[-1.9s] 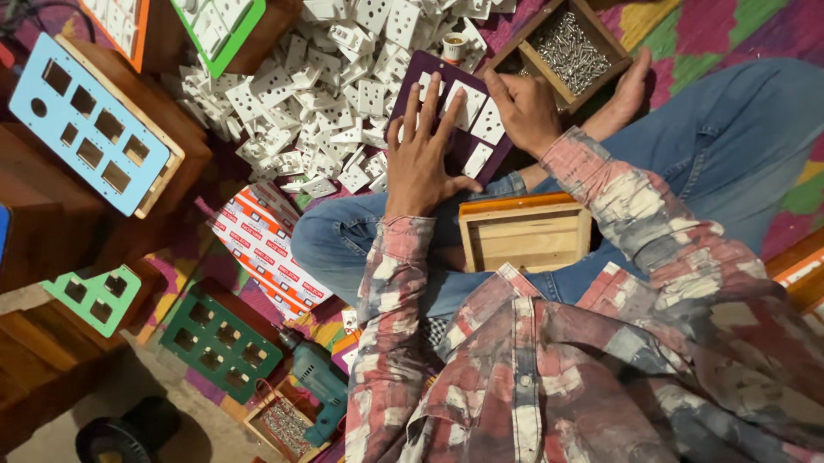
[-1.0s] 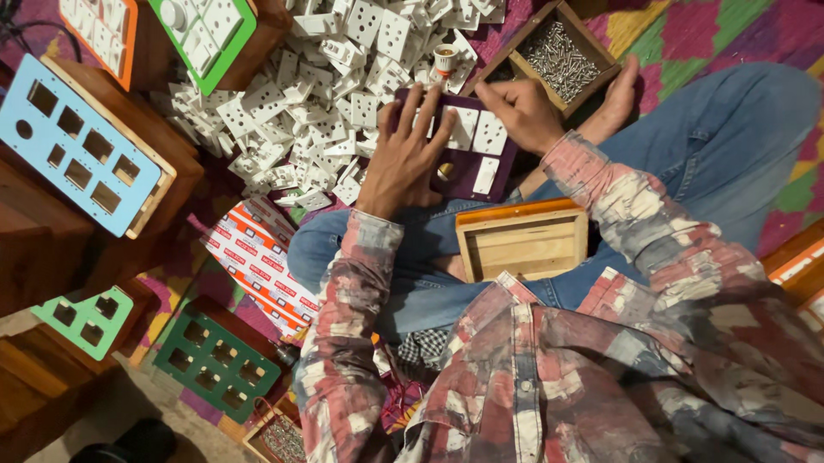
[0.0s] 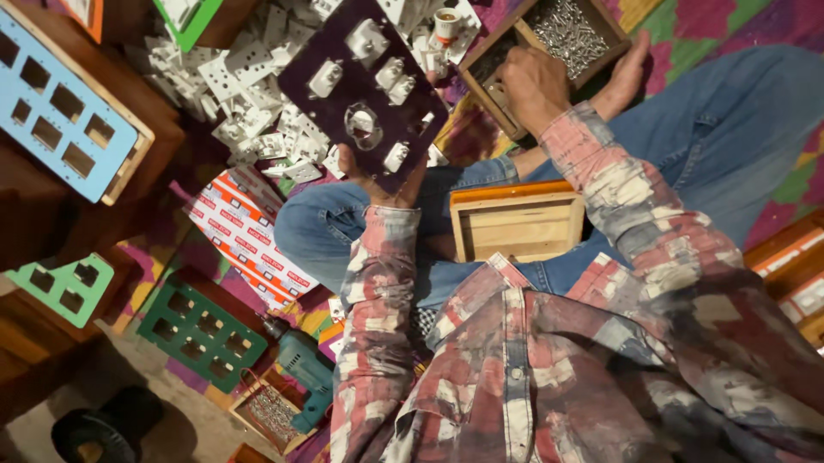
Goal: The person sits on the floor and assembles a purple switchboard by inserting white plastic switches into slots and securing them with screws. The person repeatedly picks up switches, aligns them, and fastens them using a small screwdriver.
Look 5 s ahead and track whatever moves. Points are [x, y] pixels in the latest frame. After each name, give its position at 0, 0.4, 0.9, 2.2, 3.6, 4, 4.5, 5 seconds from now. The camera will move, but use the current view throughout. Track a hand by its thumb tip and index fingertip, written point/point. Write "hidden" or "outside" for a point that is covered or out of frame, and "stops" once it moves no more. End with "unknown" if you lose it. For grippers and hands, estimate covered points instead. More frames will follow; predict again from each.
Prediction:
purple switchboard panel: [364, 90] [376, 92] [379, 90] [402, 90] stops
left hand: [339, 147]/[380, 84] [339, 144]/[387, 102] [340, 142]/[390, 79] [372, 140]/[415, 98] [382, 138]/[424, 93] [380, 137]/[425, 92] [380, 135]/[428, 91] [376, 127]/[429, 89]
right hand: [509, 78]/[500, 74] [508, 88]/[505, 75] [505, 82]/[509, 74] [458, 87]/[459, 79] [460, 86]/[466, 76] stops

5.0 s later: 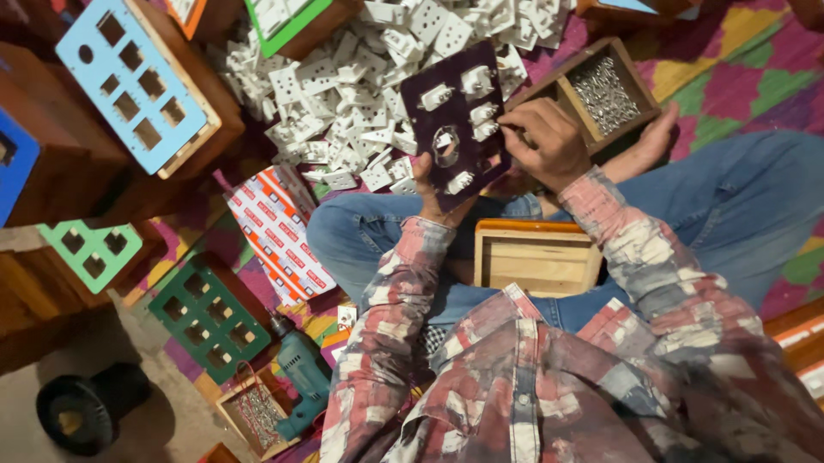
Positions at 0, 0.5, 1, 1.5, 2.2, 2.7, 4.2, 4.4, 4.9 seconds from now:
purple switchboard panel: [455, 123] [466, 121] [473, 119] [475, 118] [480, 116] [467, 116] [492, 126] [492, 119] [485, 112]
left hand: [420, 152]/[472, 127] [429, 142]/[479, 114] [441, 146]/[485, 118] [440, 144]/[486, 115] [454, 142]/[487, 118] [440, 136]/[481, 110] [486, 135]/[499, 109] [488, 136]/[496, 116] [464, 134]/[500, 117]

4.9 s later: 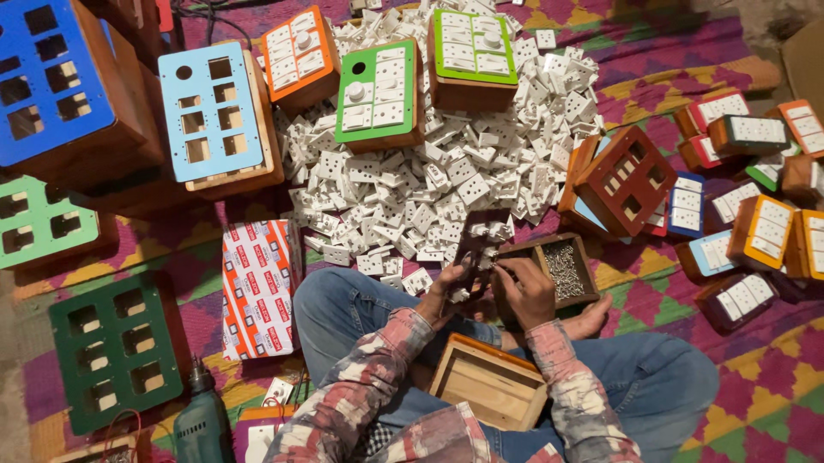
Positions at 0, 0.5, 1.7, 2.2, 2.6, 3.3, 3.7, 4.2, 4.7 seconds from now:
purple switchboard panel: [478, 257] [479, 264] [467, 268] [469, 269] [466, 272] [450, 258] stops
left hand: [459, 267]/[485, 265] [463, 263]/[488, 268] [438, 278]/[473, 281] [440, 280]/[472, 283] [438, 281]/[471, 284] [409, 265]/[460, 261] stops
right hand: [499, 269]/[502, 261] [501, 275]/[504, 269] [501, 287]/[506, 282] [501, 287]/[507, 283] [501, 287]/[509, 283] [479, 301]/[496, 265] [483, 296]/[501, 283] [484, 296]/[502, 272] [481, 297]/[501, 285]

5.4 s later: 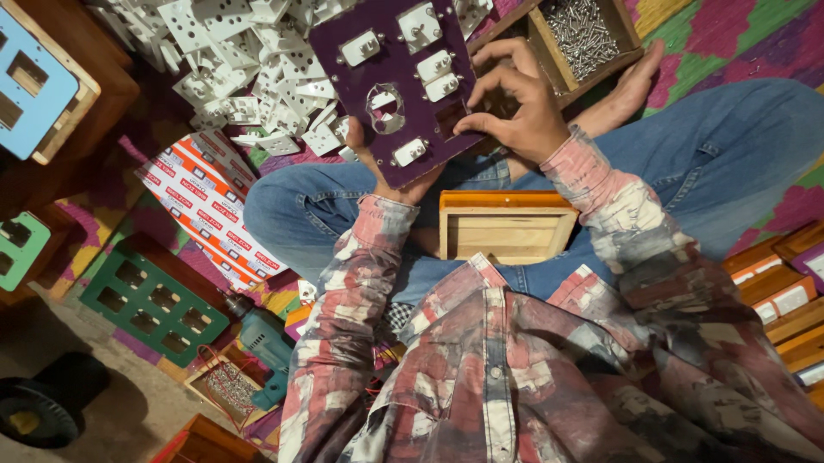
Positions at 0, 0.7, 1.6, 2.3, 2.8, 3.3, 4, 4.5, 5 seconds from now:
purple switchboard panel: [398, 87] [402, 83] [443, 64] [434, 64] [440, 72] [437, 71] [420, 59] [416, 59] [392, 61]
white five-pin socket: hidden hidden hidden hidden hidden hidden [480, 79] [472, 80] [448, 79]
left hand: [342, 120]/[419, 81] [354, 123]/[422, 81] [451, 113]/[456, 114] [451, 101]/[447, 90] [458, 103]/[457, 94] [453, 102]/[458, 92] [456, 116]/[476, 112] [438, 116]/[429, 88] [422, 113]/[397, 80]
right hand: [454, 129]/[475, 91] [447, 137]/[474, 69] [524, 47]/[488, 57] [502, 49]/[508, 20] outside unknown

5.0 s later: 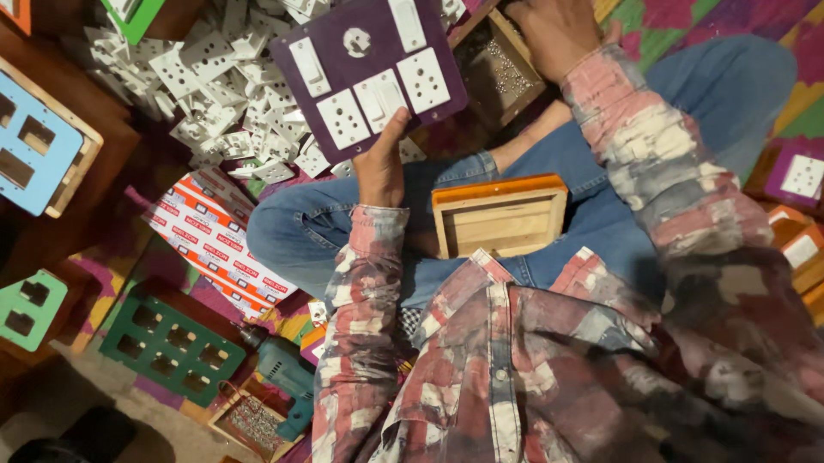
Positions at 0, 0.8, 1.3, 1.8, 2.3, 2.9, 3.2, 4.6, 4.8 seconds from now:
purple switchboard panel: [368, 72] [395, 71] [402, 68] [407, 68] [414, 69] [416, 70] [414, 72] [422, 73] [425, 72]
white five-pin socket: [424, 81] [452, 96] [455, 90] [461, 93] [456, 94] [462, 96] [462, 94] [469, 99] [472, 99]
small metal screw: hidden hidden [484, 28] [467, 63] [476, 56] [466, 62] [465, 61] [468, 82] hidden
left hand: [403, 116]/[376, 90] [426, 130]/[415, 107] [432, 122]/[424, 110] [435, 121]/[427, 109] [424, 118]/[419, 100] [438, 122]/[428, 103] [439, 123]/[431, 107] [446, 126]/[442, 114] [448, 128]/[446, 116]
right hand: [530, 29]/[513, 11] [515, 1]/outside [493, 24]/[491, 15] [481, 53]/[475, 55] [494, 41]/[482, 47] [476, 63]/[475, 53] [477, 64]/[474, 54] [478, 79]/[480, 71] [473, 82]/[493, 49]

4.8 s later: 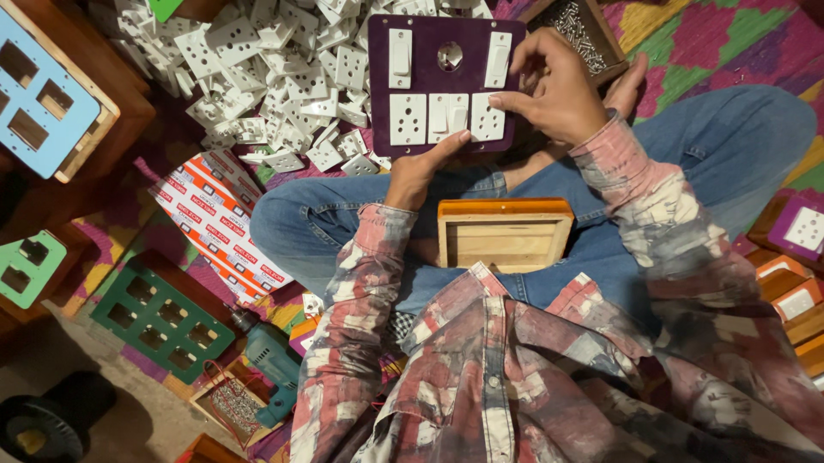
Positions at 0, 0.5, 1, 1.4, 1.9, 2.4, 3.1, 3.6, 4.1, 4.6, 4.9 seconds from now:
purple switchboard panel: [445, 85] [436, 86] [415, 74] [460, 60] [455, 74] [460, 90] [393, 77] [376, 87] [382, 85] [384, 87] [394, 88]
white five-pin socket: [488, 117] [479, 115] [462, 100] [511, 69] [493, 89] [501, 101] [421, 69] [355, 42] [361, 42] [364, 43] [378, 43]
left hand: [461, 142]/[460, 130] [453, 140]/[452, 129] [437, 130]/[429, 113] [473, 181]/[455, 152] [488, 146]/[492, 75] [496, 167]/[491, 84] [407, 134]/[386, 56] [326, 122]/[368, 69] [328, 123]/[369, 64] [333, 124]/[373, 69] [338, 112]/[385, 69]
right hand: [492, 102]/[515, 71] [486, 97]/[484, 75] [477, 78]/[473, 81] [539, 22]/[519, 42] [507, 45]/[512, 64] [502, 57]/[514, 76] [519, 59]/[520, 59] [528, 93]/[528, 90] [528, 94]/[527, 89] [525, 50]/[533, 44] [539, 34]/[546, 30]

